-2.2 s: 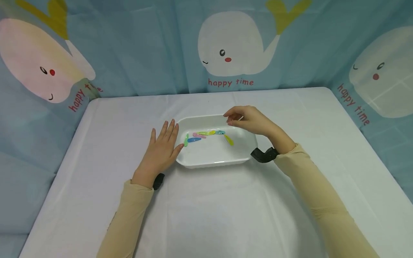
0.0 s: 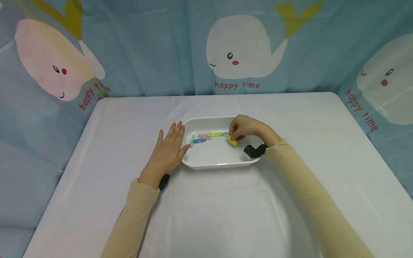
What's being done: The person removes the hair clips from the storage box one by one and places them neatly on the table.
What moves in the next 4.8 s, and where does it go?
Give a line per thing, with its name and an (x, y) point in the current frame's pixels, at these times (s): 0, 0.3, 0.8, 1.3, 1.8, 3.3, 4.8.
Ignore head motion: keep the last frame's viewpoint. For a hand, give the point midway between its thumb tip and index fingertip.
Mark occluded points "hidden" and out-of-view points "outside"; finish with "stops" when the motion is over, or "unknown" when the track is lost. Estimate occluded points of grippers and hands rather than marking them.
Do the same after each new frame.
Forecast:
yellow hair clip: (232, 140) (236, 133) (248, 126) (257, 124) (264, 123) (263, 132) (262, 132)
right hand: (228, 139) (233, 131) (246, 124) (255, 122) (262, 121) (262, 131) (265, 127)

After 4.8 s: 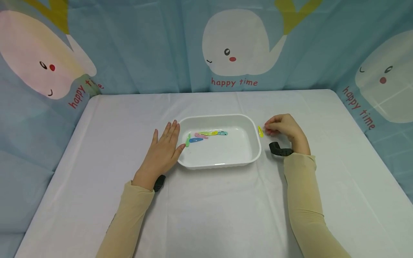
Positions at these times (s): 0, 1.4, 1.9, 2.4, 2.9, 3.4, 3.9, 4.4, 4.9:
light blue hair clip: (222, 133) (222, 133) (222, 133) (222, 133) (222, 133) (220, 136) (220, 140) stops
right hand: (263, 126) (227, 123) (220, 125) (219, 130) (220, 132) (220, 137) (220, 140) stops

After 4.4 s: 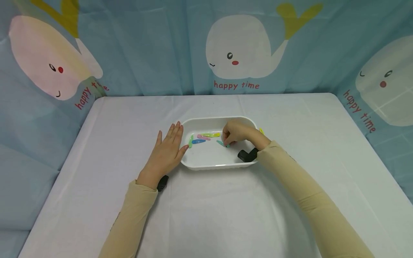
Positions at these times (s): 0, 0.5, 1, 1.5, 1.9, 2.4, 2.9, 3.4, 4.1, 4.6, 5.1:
light blue hair clip: (222, 144) (220, 142) (219, 136) (223, 132) (232, 128) (243, 127) (250, 126) (258, 124) (266, 126) (267, 132) (266, 133)
right hand: (222, 144) (221, 142) (219, 138) (223, 133) (232, 130) (242, 128) (251, 126) (258, 125) (266, 127) (267, 133) (266, 134)

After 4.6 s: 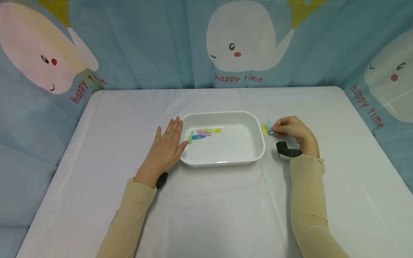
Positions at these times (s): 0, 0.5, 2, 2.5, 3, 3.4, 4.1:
right hand: (269, 129) (268, 130) (273, 126) (262, 119) (232, 122) (215, 128) (212, 131)

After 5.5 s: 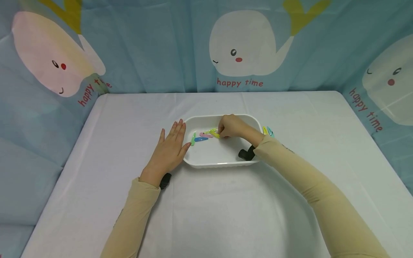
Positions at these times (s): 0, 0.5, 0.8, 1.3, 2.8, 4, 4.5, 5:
yellow hair clip: (215, 134) (214, 132) (215, 128) (225, 119) (247, 119) (270, 117) (275, 120) (276, 125)
right hand: (217, 136) (215, 135) (215, 130) (225, 122) (247, 122) (269, 119) (275, 122) (276, 127)

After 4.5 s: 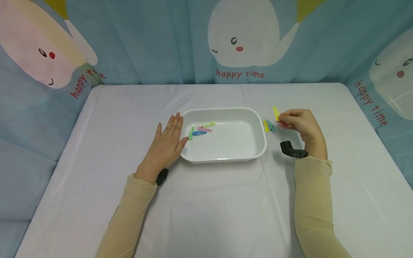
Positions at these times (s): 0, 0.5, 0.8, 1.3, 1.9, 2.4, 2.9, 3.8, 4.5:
yellow hair clip: (277, 115) (277, 120) (277, 125) stops
right hand: (277, 117) (277, 122) (277, 127) (276, 129) (277, 128) (279, 128) (278, 121) (230, 117) (201, 129)

